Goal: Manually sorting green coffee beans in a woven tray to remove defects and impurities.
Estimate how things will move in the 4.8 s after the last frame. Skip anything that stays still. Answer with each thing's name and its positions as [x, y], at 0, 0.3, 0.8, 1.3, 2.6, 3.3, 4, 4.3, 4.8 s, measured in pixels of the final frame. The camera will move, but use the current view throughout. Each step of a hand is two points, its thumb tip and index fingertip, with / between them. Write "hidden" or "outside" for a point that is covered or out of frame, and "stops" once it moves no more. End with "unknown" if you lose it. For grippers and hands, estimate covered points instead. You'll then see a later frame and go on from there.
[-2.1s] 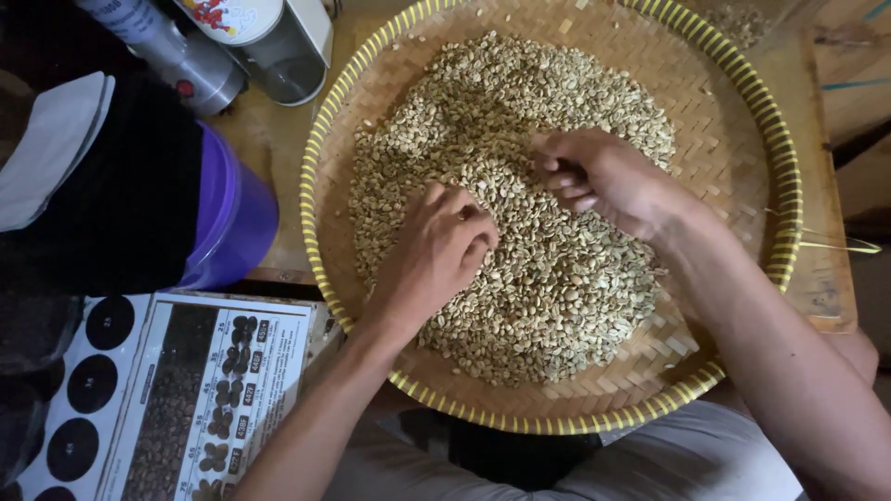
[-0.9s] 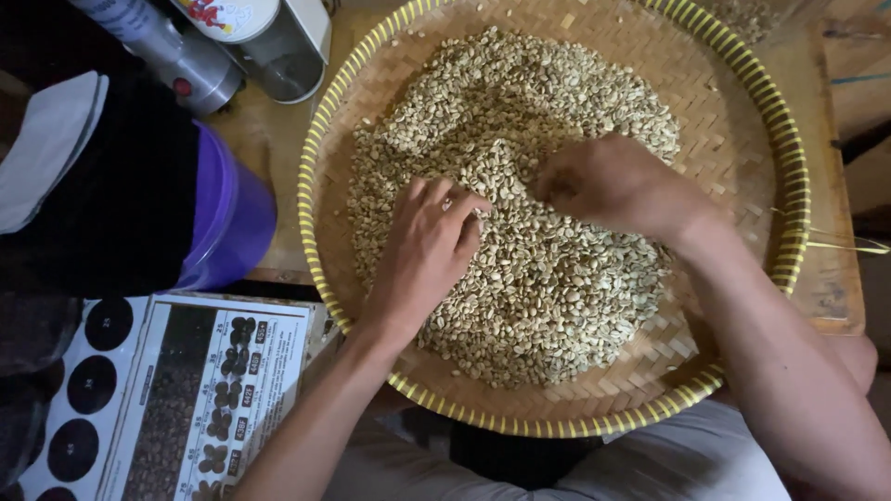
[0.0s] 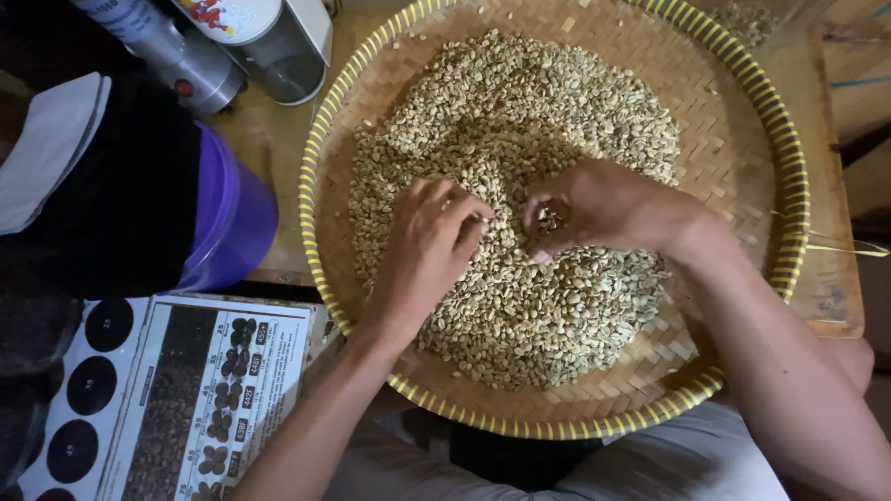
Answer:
right hand: [539, 251]/[524, 215] [541, 200]/[529, 182] [519, 235]/[505, 217] [526, 255]/[506, 233] [520, 245]/[523, 248] [537, 179]/[534, 189] [534, 224]/[521, 215] [531, 225]/[521, 218] [538, 194]/[524, 200]

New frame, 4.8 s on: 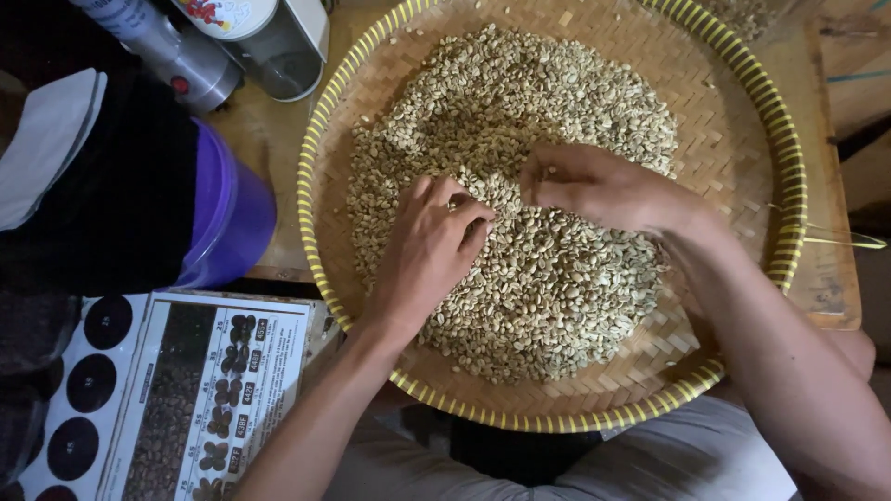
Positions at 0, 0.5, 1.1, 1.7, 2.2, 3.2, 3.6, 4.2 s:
left hand: [482, 226]/[483, 219] [490, 226]/[490, 219] [489, 220]/[489, 215] [491, 214]/[489, 208] [491, 214]/[494, 205] [475, 207]/[483, 186] [477, 213]/[485, 194] [492, 239]/[494, 237]
right hand: [536, 189]/[522, 195] [541, 175]/[522, 185] [533, 182]/[530, 215] [527, 177]/[504, 203] [515, 190]/[507, 224] [546, 160]/[546, 190] [542, 177]/[548, 210] [553, 134]/[534, 156]

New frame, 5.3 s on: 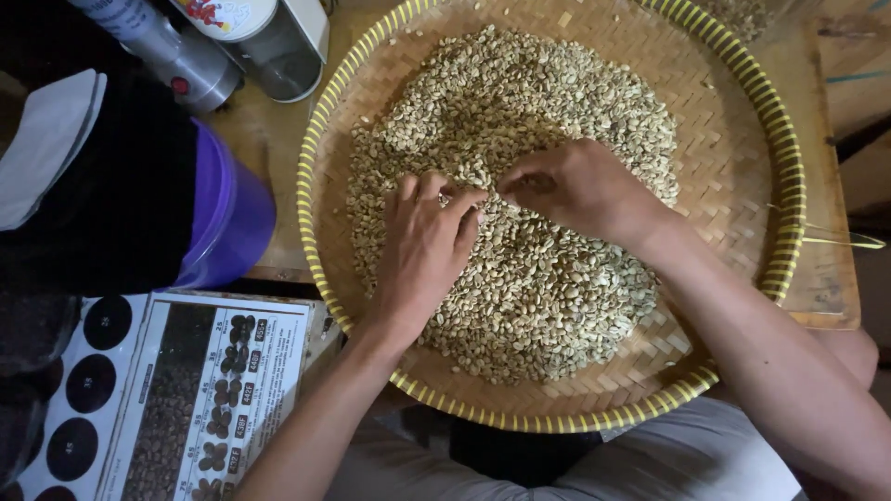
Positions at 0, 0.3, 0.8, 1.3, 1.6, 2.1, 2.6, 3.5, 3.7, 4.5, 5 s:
left hand: [476, 214]/[479, 201] [477, 214]/[480, 201] [474, 213]/[485, 198] [474, 219]/[488, 205] [469, 220]/[491, 198] [457, 217]/[479, 204] [469, 213]/[479, 207] [479, 220]/[492, 201] [484, 231]/[501, 216] [446, 209]/[468, 181] [468, 196]/[474, 186]
right hand: [521, 191]/[509, 189] [510, 201]/[507, 189] [520, 191]/[511, 186] [532, 172]/[513, 187] [562, 115]/[558, 140] [568, 147]/[561, 157] [552, 176]/[539, 168] [533, 194]/[513, 182] [568, 120]/[556, 139] [530, 200]/[519, 192] [558, 163]/[559, 147]

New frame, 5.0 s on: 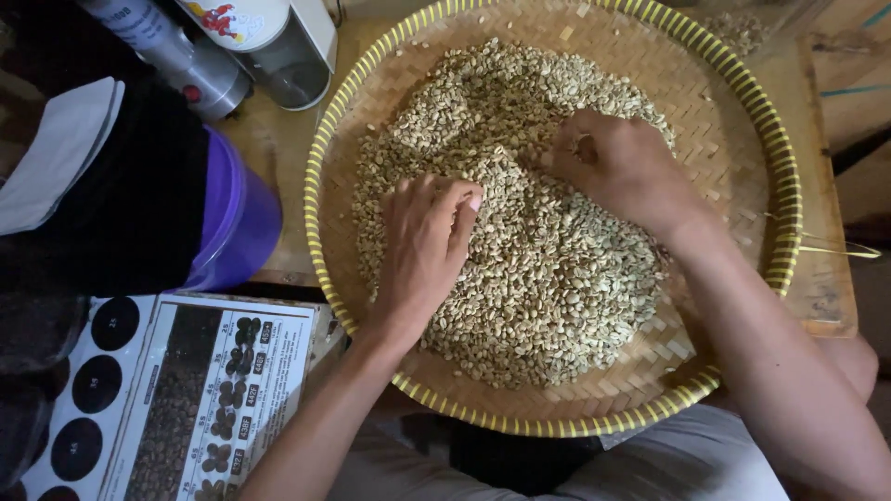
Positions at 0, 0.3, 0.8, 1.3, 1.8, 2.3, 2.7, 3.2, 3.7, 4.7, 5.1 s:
left hand: [470, 203]/[476, 192] [529, 275]/[518, 226] [446, 205]/[458, 177] [477, 202]/[464, 172] [481, 225]/[494, 197] [477, 223]/[482, 213] [496, 237]/[496, 221] [482, 223]/[482, 209] [474, 234]/[481, 217] [488, 232]/[493, 227] [488, 247]/[493, 241]
right hand: [558, 170]/[560, 155] [571, 160]/[568, 147] [575, 161]/[550, 139] [562, 168]/[545, 151] [547, 225]/[530, 187] [534, 240]/[517, 210] [529, 209]/[510, 190] [517, 268]/[503, 229] [526, 241]/[500, 224] [536, 200]/[522, 182] [520, 268]/[504, 240]

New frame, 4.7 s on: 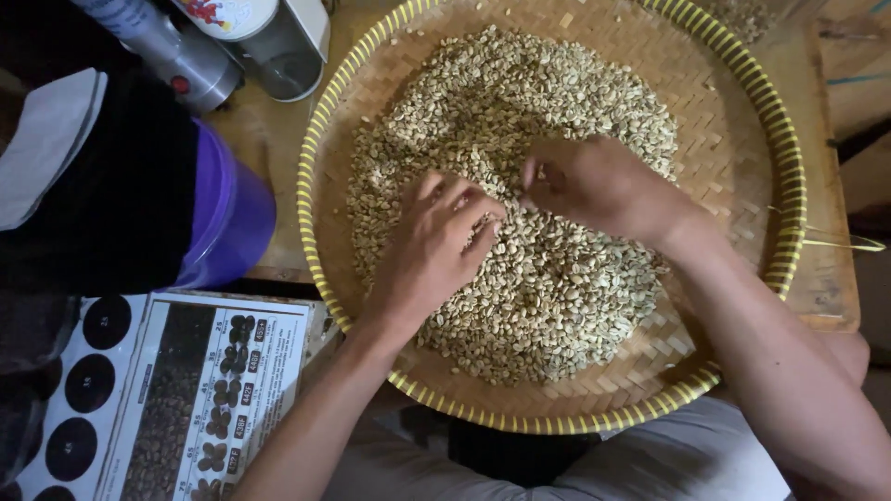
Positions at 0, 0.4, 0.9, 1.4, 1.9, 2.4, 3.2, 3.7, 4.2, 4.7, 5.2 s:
right hand: [539, 194]/[525, 176] [522, 264]/[506, 235] [520, 235]/[497, 222] [517, 262]/[497, 242] [521, 262]/[497, 231] [526, 248]/[504, 223] [527, 256]/[499, 231] [526, 246]/[505, 222] [530, 212]/[511, 219] [544, 186]/[554, 206] [544, 234]/[536, 242]

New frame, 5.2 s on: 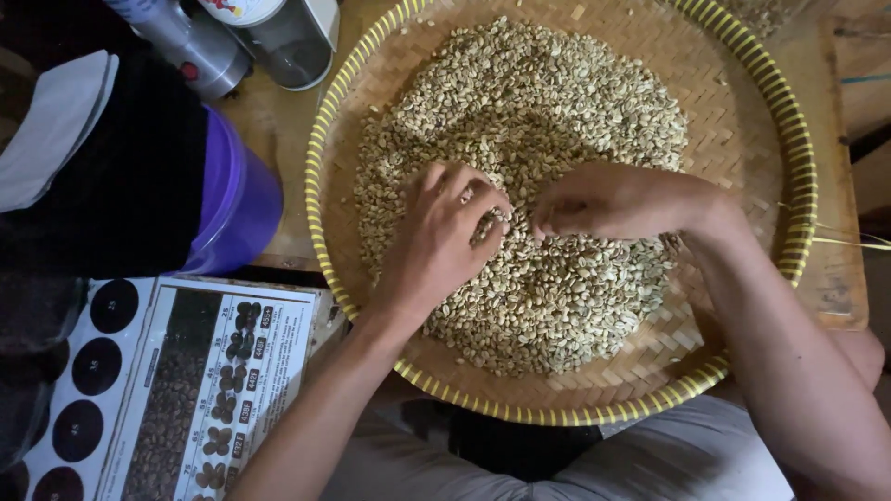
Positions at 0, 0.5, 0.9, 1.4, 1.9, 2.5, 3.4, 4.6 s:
left hand: [497, 225]/[502, 211] [500, 235]/[503, 228] [493, 225]/[498, 219] [495, 226]/[501, 220] [497, 224]/[500, 220] [494, 227]/[497, 220] [494, 238]/[502, 225] [514, 263]/[517, 258]
right hand: [550, 228]/[541, 236] [548, 219]/[529, 216] [543, 234]/[521, 231] [542, 248]/[520, 239] [543, 241]/[521, 223] [544, 269]/[522, 255] [556, 274]/[509, 252] [552, 228]/[532, 206]

